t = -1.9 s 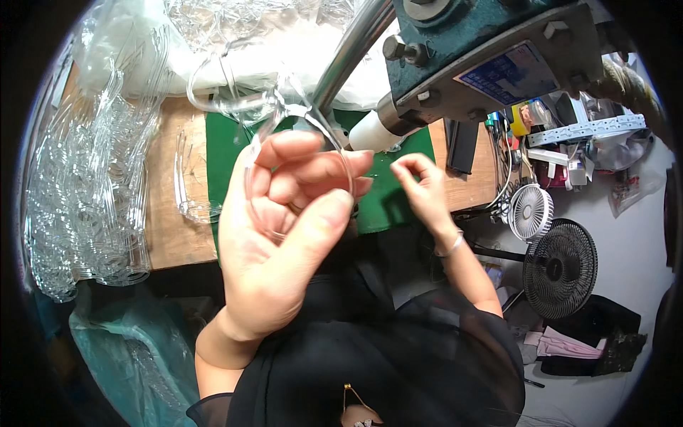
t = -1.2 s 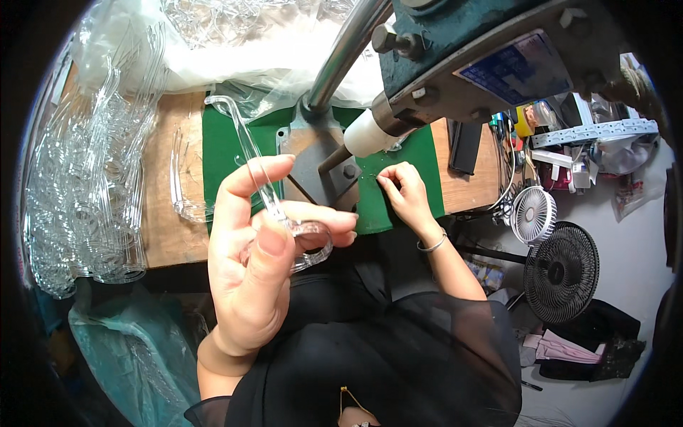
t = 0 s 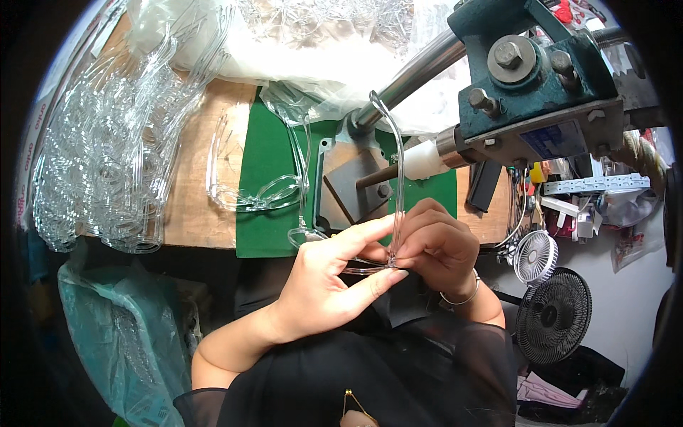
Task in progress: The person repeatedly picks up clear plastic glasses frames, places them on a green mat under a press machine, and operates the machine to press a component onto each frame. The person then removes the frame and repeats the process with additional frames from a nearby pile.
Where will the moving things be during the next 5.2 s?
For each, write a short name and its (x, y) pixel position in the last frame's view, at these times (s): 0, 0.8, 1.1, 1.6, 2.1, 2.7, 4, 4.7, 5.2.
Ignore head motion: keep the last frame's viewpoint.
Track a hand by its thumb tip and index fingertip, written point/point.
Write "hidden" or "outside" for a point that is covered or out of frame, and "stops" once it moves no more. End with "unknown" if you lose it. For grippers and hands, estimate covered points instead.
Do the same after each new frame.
clear plastic glasses frame: (350, 230) (365, 232) (408, 176) (425, 173) (312, 235) hidden (241, 193) stops
clear plastic glasses frame: hidden hidden hidden hidden hidden hidden hidden (311, 108) (347, 182)
cloth-wrapped press lever: (647, 155) (647, 155) hidden (603, 274) (643, 167) stops
left hand: (392, 280)/(393, 219) (398, 281)/(400, 215) (433, 199)/(422, 142) (440, 177)/(428, 150) (344, 264)/(330, 212) (313, 165)/(288, 119) (304, 98)/(276, 80) (268, 58)/(315, 63) (385, 221)/(382, 173)
right hand: (391, 262)/(401, 249) (406, 263)/(414, 243) unknown

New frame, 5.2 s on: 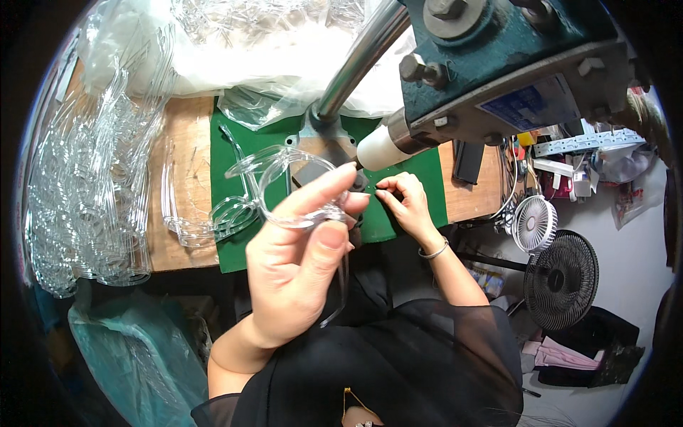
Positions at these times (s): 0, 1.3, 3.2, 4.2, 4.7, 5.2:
clear plastic glasses frame: (293, 192) (301, 230) (351, 156) (287, 142) (271, 193) (321, 226)
left hand: (338, 231)/(336, 172) (373, 289)/(359, 209) (409, 175)/(367, 112) (342, 225)/(286, 125) (277, 194)/(279, 139) (371, 262)/(361, 198)
right hand: (380, 193)/(383, 189) (364, 262)/(371, 245) unknown

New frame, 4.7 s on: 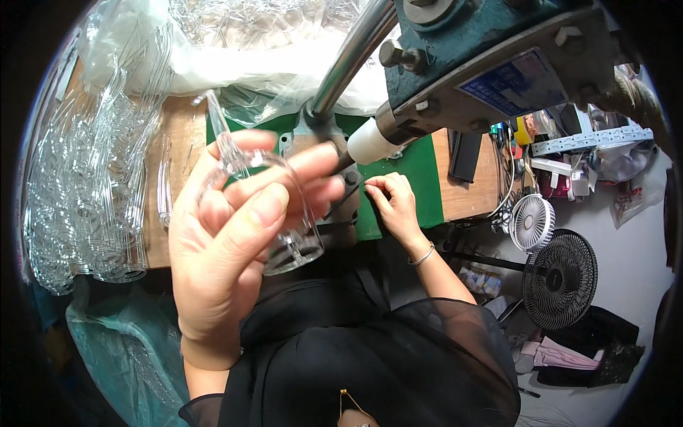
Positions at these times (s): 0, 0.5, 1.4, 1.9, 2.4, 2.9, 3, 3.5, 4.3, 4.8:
clear plastic glasses frame: (261, 187) (309, 221) (303, 223) (295, 208) (345, 147) (296, 208) (265, 273) (196, 208) stops
clear plastic glasses frame: hidden hidden hidden hidden hidden hidden hidden hidden (198, 115) (239, 225)
cloth-wrapped press lever: (640, 105) (640, 105) (640, 105) (640, 105) (659, 252) hidden hidden hidden hidden hidden
left hand: (262, 182)/(269, 133) (363, 257)/(351, 193) (367, 271)/(352, 202) (371, 249)/(348, 177) (401, 162)/(379, 122) (345, 229)/(316, 169) (307, 279)/(284, 228) (284, 124)/(269, 99) (193, 136)/(215, 116) (300, 287)/(259, 182)
right hand: (368, 188)/(372, 187) (373, 216)/(379, 209) (362, 245)/(369, 238) (456, 196)/(460, 182) (612, 374)/(644, 302) unknown

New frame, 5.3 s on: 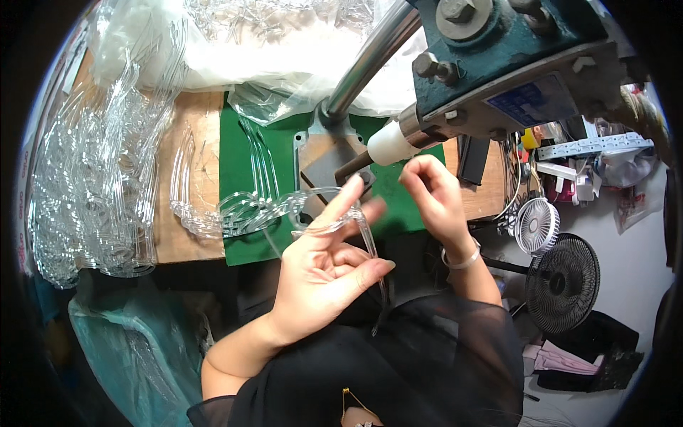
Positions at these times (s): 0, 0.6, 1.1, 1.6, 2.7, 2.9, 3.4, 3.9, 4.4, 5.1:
clear plastic glasses frame: (315, 216) (331, 220) (330, 217) (354, 149) (312, 142) (325, 191) (312, 211) (328, 208) (325, 213) (333, 217)
left hand: (387, 265)/(355, 182) (389, 268)/(369, 194) (390, 271)/(374, 194) (417, 172)/(377, 107) (363, 233)/(309, 127) (348, 254)/(334, 172) (346, 269)/(314, 149) (381, 248)/(357, 184) (382, 257)/(367, 191) (384, 269)/(372, 194)
right hand: (401, 179)/(403, 178) (378, 239)/(385, 229) (381, 240)/(389, 229) unknown

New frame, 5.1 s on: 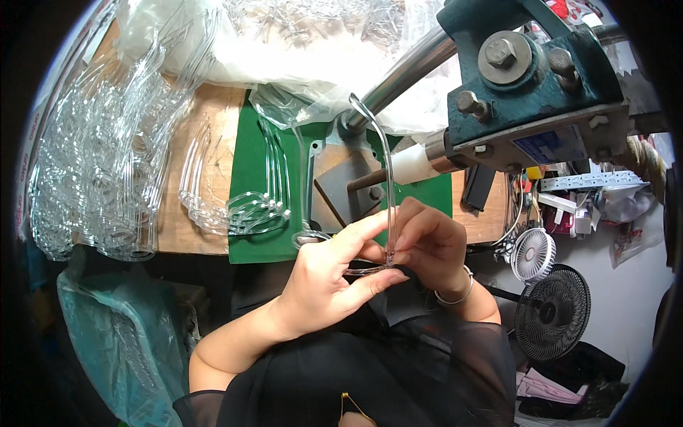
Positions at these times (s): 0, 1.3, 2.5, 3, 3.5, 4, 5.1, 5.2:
clear plastic glasses frame: (234, 211) (234, 211) (137, 118) hidden hidden hidden hidden hidden
clear plastic glasses frame: (234, 223) (234, 223) (135, 131) hidden hidden hidden hidden hidden
clear plastic glasses frame: (235, 200) (235, 200) (139, 105) hidden hidden hidden hidden hidden
clear plastic glasses frame: (347, 226) (298, 263) (140, 88) hidden hidden hidden hidden hidden
clear plastic glasses frame: hidden hidden hidden hidden hidden hidden (232, 148) (224, 173)
large plastic bag of clear frames: (293, 45) (293, 45) (293, 45) outside (306, 47) stops
left hand: (390, 281)/(387, 209) (351, 295)/(330, 240) (115, 97)/(120, 80) outside (299, 13)/(297, 13) (271, 76)/(292, 43) (215, 147)/(221, 141) (203, 186)/(218, 186)

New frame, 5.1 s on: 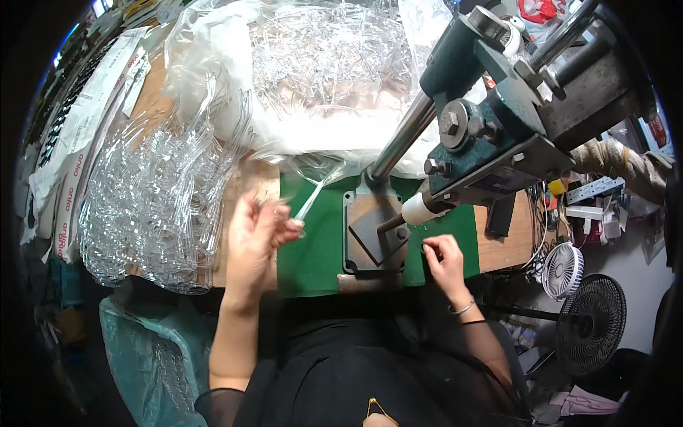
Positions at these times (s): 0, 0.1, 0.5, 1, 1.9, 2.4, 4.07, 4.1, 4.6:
clear plastic glasses frame: (283, 203) (276, 221) (297, 242) (275, 213) (364, 260) (366, 263) (362, 219) (358, 219) (339, 205)
left hand: (270, 203)/(273, 197) (258, 231)/(270, 232) (279, 289)/(268, 258) (268, 234)/(282, 228) (407, 302)/(399, 247) (412, 305)/(407, 246) (416, 257)/(402, 194) (410, 263)/(397, 199) (384, 258)/(337, 187)
right hand: (428, 247)/(429, 243) (427, 238)/(430, 227) (448, 241)/(452, 225) (431, 237)/(433, 237) (401, 284)/(408, 276) (407, 286)/(412, 277) (634, 256)/(630, 217) (622, 236)/(618, 202) (431, 236)/(433, 236)

